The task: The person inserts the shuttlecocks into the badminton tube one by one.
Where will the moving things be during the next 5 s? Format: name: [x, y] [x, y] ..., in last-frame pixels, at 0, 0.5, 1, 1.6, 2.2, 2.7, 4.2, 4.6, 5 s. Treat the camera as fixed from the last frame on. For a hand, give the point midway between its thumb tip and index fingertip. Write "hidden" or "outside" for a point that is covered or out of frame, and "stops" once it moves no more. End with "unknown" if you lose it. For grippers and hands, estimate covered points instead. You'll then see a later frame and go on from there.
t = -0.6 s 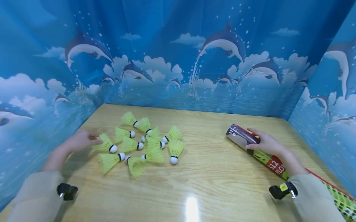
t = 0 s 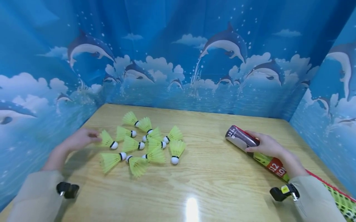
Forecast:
red shuttlecock tube: [276, 166] [276, 163] [275, 159] [268, 153] [263, 154] [274, 147] stops
yellow shuttlecock: [107, 141] [107, 133] [113, 125] [132, 118] [152, 117] [171, 119] [198, 121] [201, 123] [201, 124]
left hand: [102, 139] [101, 131] [106, 124] [124, 117] [146, 117] [165, 119] [193, 120] [197, 124] [197, 126]
right hand: [245, 140] [245, 136] [242, 131] [233, 127] [229, 130] [227, 135] [224, 136] [224, 137] unknown

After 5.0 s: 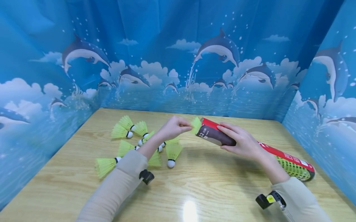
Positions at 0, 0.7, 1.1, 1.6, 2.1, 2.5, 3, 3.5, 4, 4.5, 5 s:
left hand: [192, 128] [195, 132] [198, 133] [198, 134] [197, 134] [184, 130] [163, 128] [141, 131] [121, 137] [104, 144] [99, 152]

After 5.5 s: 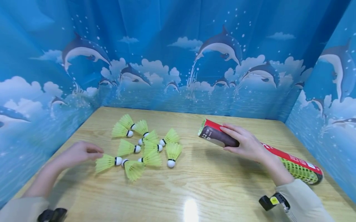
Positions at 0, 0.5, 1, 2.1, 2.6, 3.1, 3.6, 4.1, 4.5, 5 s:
yellow shuttlecock: [107, 162] [108, 159] [110, 146] [141, 128] [153, 128] [163, 126] [177, 125] [186, 127] [192, 128] [195, 128]
left hand: [103, 154] [103, 152] [104, 140] [134, 125] [148, 123] [159, 122] [171, 122] [182, 123] [188, 125] [194, 125]

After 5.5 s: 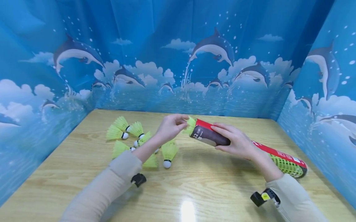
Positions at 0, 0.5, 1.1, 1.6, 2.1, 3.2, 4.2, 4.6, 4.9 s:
left hand: [189, 122] [192, 127] [193, 129] [192, 130] [177, 128] [131, 132] [116, 144] stops

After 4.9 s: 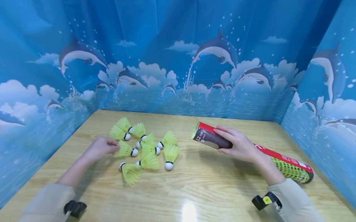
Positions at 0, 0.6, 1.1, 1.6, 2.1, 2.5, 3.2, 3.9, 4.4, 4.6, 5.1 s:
yellow shuttlecock: [126, 150] [121, 143] [124, 135] [135, 131] [150, 129] [161, 128] [180, 130] [188, 130] [190, 130] stops
left hand: [118, 147] [114, 141] [115, 134] [126, 129] [142, 127] [153, 126] [173, 129] [183, 130] [187, 131] stops

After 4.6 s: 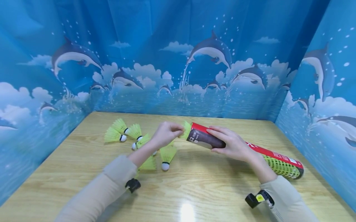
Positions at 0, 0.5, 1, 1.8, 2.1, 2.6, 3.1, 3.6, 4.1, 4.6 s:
left hand: [184, 132] [185, 132] [189, 135] [190, 137] [189, 137] [181, 133] [162, 131] [146, 134] [134, 145] [130, 157]

